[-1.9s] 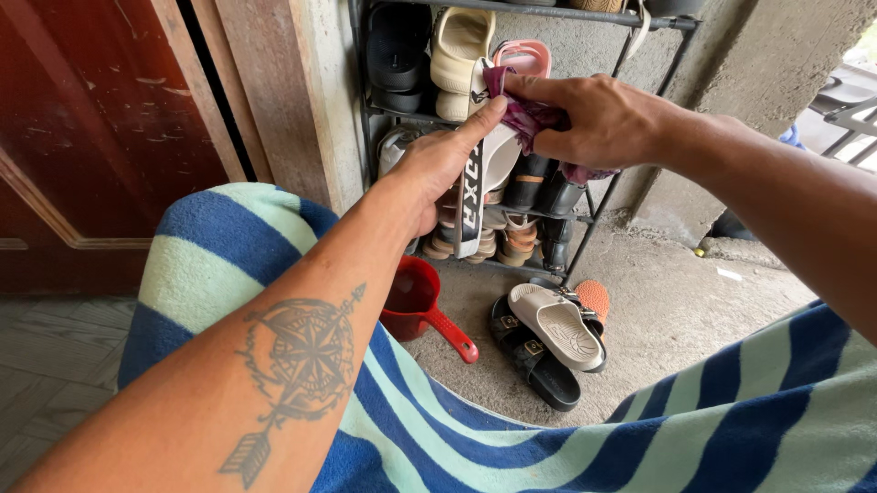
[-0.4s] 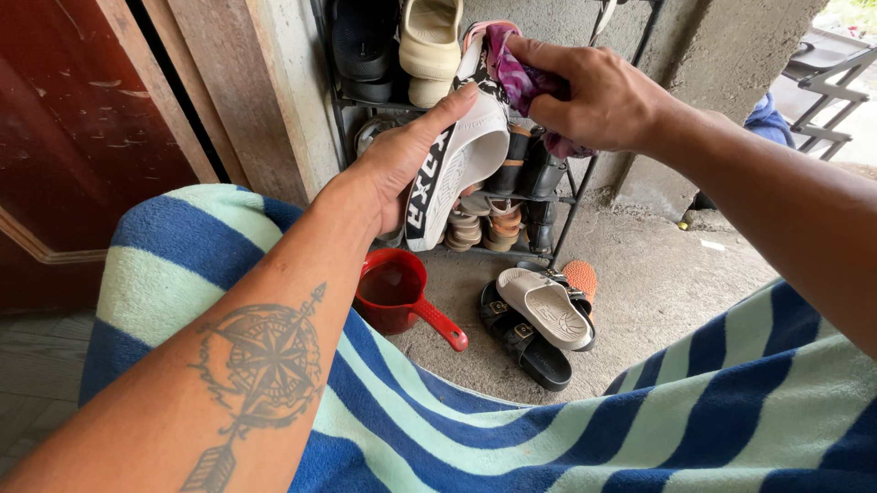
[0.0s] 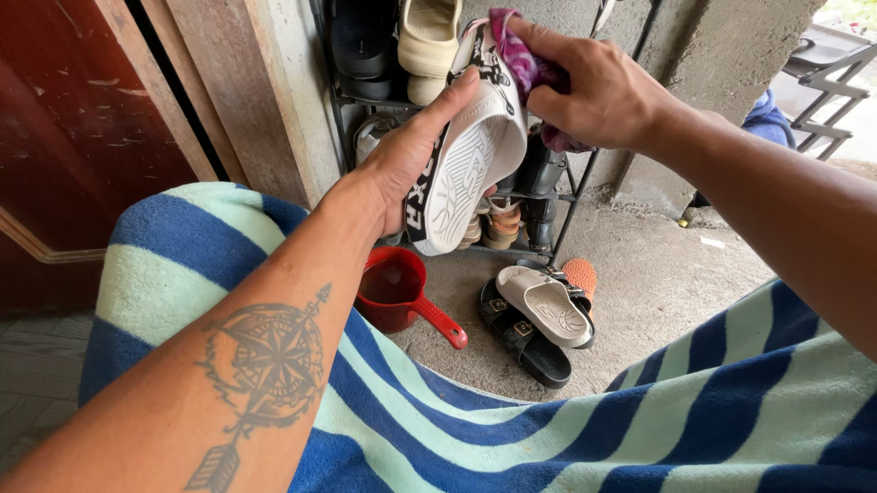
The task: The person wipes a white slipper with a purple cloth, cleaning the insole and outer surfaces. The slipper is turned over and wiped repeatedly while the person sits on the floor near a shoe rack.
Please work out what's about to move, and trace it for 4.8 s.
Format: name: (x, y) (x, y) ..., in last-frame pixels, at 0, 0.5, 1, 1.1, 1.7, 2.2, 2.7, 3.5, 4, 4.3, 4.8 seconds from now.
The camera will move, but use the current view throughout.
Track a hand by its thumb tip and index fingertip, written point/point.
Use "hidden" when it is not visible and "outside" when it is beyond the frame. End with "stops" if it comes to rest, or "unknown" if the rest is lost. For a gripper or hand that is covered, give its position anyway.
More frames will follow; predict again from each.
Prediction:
purple cloth: (532, 75) (538, 53) (542, 50) (538, 45) (545, 61) (543, 62) (542, 59) (544, 73) (542, 76) (536, 72) (546, 74)
left hand: (468, 78)/(496, 136) (484, 89)/(494, 131) (486, 82)/(508, 121) (484, 79)/(506, 119) (483, 85)/(506, 120) (473, 86)/(502, 125) (478, 81)/(506, 122) (472, 85)/(502, 120) (466, 74)/(498, 116) (462, 75)/(513, 123) (457, 71)/(521, 144)
right hand: (554, 92)/(526, 15) (562, 70)/(524, 1) (562, 70)/outside (559, 71)/outside (551, 79)/outside (551, 78)/(545, 2) (551, 75)/(537, 3) (543, 87)/(535, 21) (548, 90)/(535, 23) (547, 85)/(531, 26) (538, 76)/(531, 69)

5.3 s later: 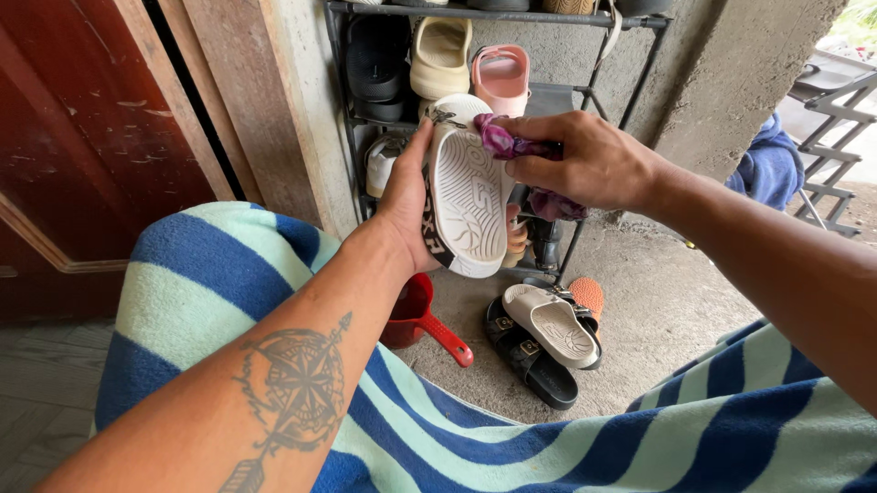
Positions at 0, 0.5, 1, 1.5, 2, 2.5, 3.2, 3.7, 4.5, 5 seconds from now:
white slipper with black lettering: (469, 185) (466, 173) (440, 164) (454, 173) (452, 155) (477, 193) (448, 171) (452, 185) (451, 187) (458, 194)
purple cloth: (525, 153) (533, 154) (486, 207) (481, 189) (464, 189) (494, 182) (462, 194) (476, 198) (480, 183) (495, 190)
left hand: (431, 113)/(506, 146) (413, 104)/(499, 135) (388, 115)/(461, 125) (424, 125)/(482, 138) (397, 111)/(469, 125) (442, 126)/(489, 144) (404, 112)/(470, 134) (421, 116)/(478, 152) (422, 114)/(484, 152) (432, 120)/(480, 163)
right hand: (523, 157)/(506, 130) (517, 170)/(505, 115) (490, 223)/(460, 184) (476, 204)/(468, 183) (476, 201)/(457, 188) (485, 185)/(486, 187) (495, 197)/(448, 173) (510, 194)/(463, 176) (501, 182)/(458, 164) (470, 212)/(466, 175)

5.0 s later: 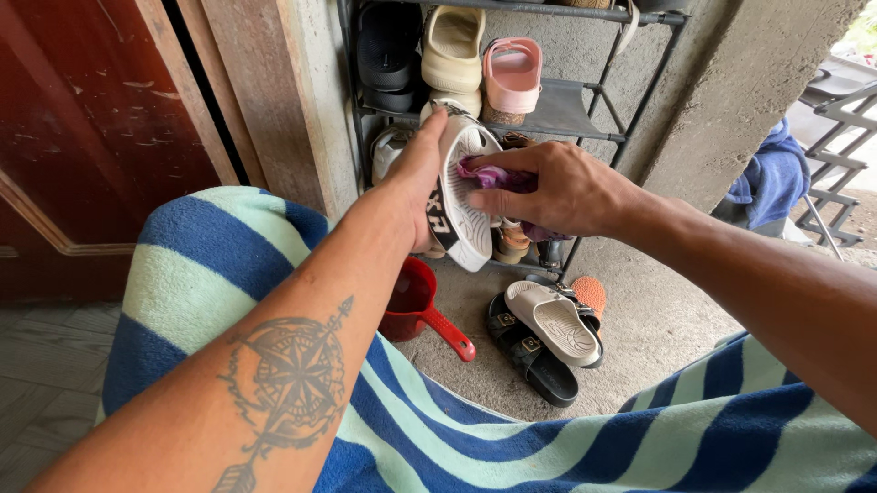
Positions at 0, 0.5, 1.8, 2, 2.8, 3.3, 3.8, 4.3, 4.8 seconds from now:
white slipper with black lettering: (463, 183) (471, 194) (471, 175) (469, 168) (462, 158) (463, 148) (457, 155) (424, 152) (473, 174)
purple cloth: (502, 179) (500, 182) (525, 187) (544, 153) (488, 197) (489, 189) (529, 186) (466, 194) (507, 182)
left hand: (440, 107)/(486, 153) (443, 113)/(496, 153) (437, 101)/(504, 143) (429, 92)/(501, 125) (415, 97)/(486, 123) (408, 82)/(484, 109) (408, 88)/(486, 108) (369, 95)/(443, 107) (435, 109)/(478, 146)
right hand: (476, 201)/(472, 164) (511, 189)/(479, 168) (511, 175)/(480, 167) (539, 141)/(538, 147) (485, 205)/(451, 175) (484, 190)/(452, 163) (497, 149)/(490, 156) (497, 225)/(458, 189) (511, 200)/(493, 156)

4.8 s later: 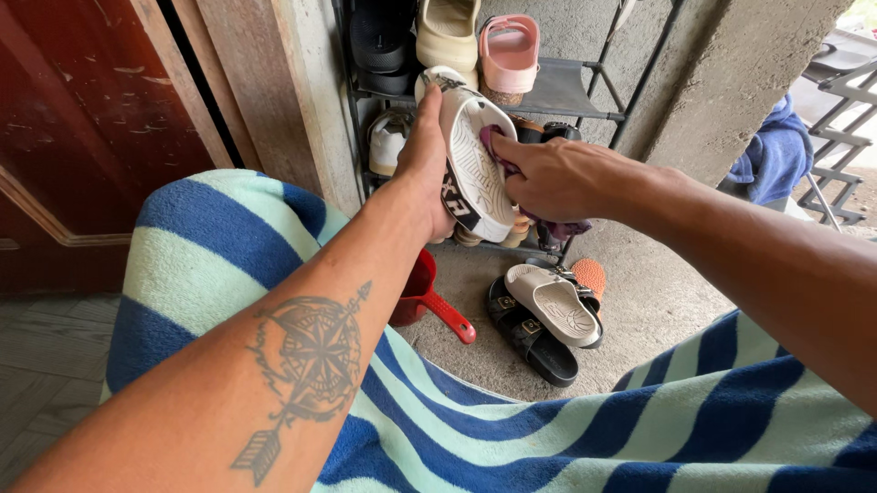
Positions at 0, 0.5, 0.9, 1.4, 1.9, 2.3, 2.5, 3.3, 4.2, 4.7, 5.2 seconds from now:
white slipper with black lettering: (473, 155) (423, 147) (440, 162) (482, 182) (485, 201) (457, 175) (457, 170) (478, 155) (483, 176) (503, 187) (494, 198)
purple cloth: (507, 162) (467, 191) (468, 192) (507, 186) (541, 221) (539, 217) (577, 153) (574, 118) (583, 151) (570, 84) (534, 150)
left hand: (432, 87)/(478, 127) (367, 88)/(438, 106) (396, 107)/(467, 129) (454, 115)/(508, 155) (472, 128)/(516, 170) (428, 136)/(484, 155) (439, 141)/(490, 152) (435, 88)/(520, 125) (459, 99)/(533, 154) (478, 99)/(519, 156) (482, 113)/(533, 172)
right hand: (511, 179)/(493, 135) (487, 207)/(444, 174) (487, 205)/(454, 184) (514, 195)/(491, 153) (501, 180)/(496, 176) (506, 194)/(459, 183) (539, 120)/(504, 123) (562, 81)/(548, 72) (565, 125)/(528, 104) (570, 60)/(560, 40) (520, 141)/(511, 135)

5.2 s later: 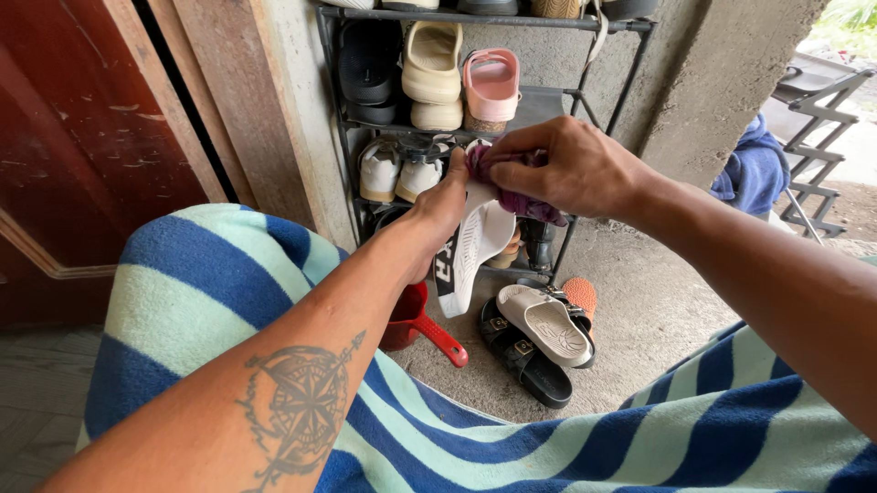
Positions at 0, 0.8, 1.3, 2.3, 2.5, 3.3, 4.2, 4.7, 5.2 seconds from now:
white slipper with black lettering: (474, 230) (455, 224) (422, 181) (395, 163) (393, 151) (440, 187) (488, 163) (482, 157) (479, 153)
purple cloth: (510, 185) (492, 202) (479, 230) (454, 184) (463, 182) (452, 173) (581, 115) (550, 140) (567, 110)
left hand: (459, 151)/(511, 204) (438, 140)/(470, 188) (379, 130)/(427, 182) (363, 155)/(416, 127) (340, 142)/(406, 118) (432, 183)/(449, 177) (470, 154)/(485, 170) (464, 150)/(443, 136) (459, 139)/(476, 149)
right hand: (496, 177)/(488, 171) (489, 212)/(459, 169) (487, 238)/(437, 208) (466, 168)/(450, 167) (475, 163)/(458, 171) (477, 185)/(460, 155) (592, 85)/(595, 55) (548, 104)/(547, 85) (571, 93)/(553, 61)

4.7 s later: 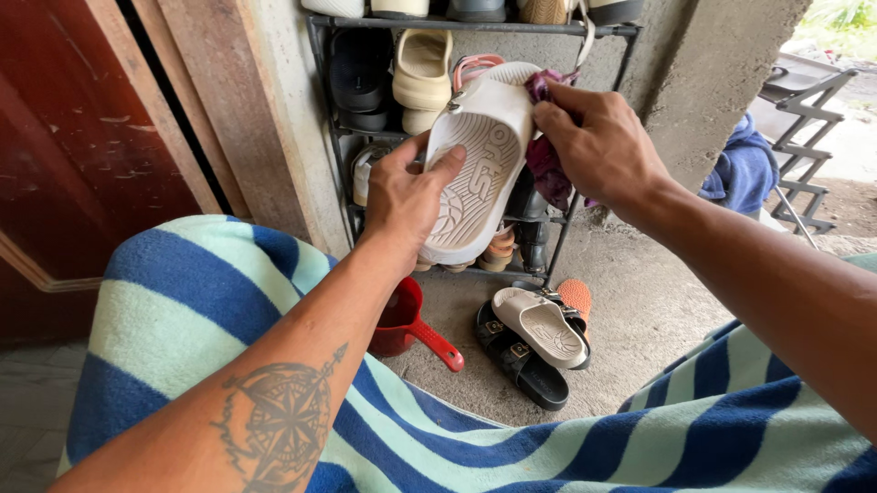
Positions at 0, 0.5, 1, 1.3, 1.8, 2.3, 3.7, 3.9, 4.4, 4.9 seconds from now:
white slipper with black lettering: (480, 162) (477, 158) (473, 170) (471, 179) (499, 180) (503, 146) (435, 163) (448, 169) (456, 187) (460, 202)
purple cloth: (547, 144) (563, 115) (576, 139) (589, 154) (569, 108) (589, 117) (464, 220) (487, 233) (526, 135) (551, 157)
left hand: (461, 155)/(440, 141) (456, 143)/(473, 153) (455, 156)/(459, 138) (461, 163)/(460, 123) (493, 169)/(486, 117) (493, 141)/(476, 89) (393, 124)/(424, 143) (400, 125)/(458, 142) (411, 148)/(459, 161) (421, 155)/(449, 172)
right hand: (544, 108)/(543, 89) (566, 97)/(548, 66) (586, 133)/(561, 125) (586, 133)/(561, 129) (570, 112)/(557, 95) (580, 88)/(578, 99) (467, 248)/(418, 194) (483, 239)/(437, 202) (532, 122)/(520, 94) (584, 52)/(574, 73)

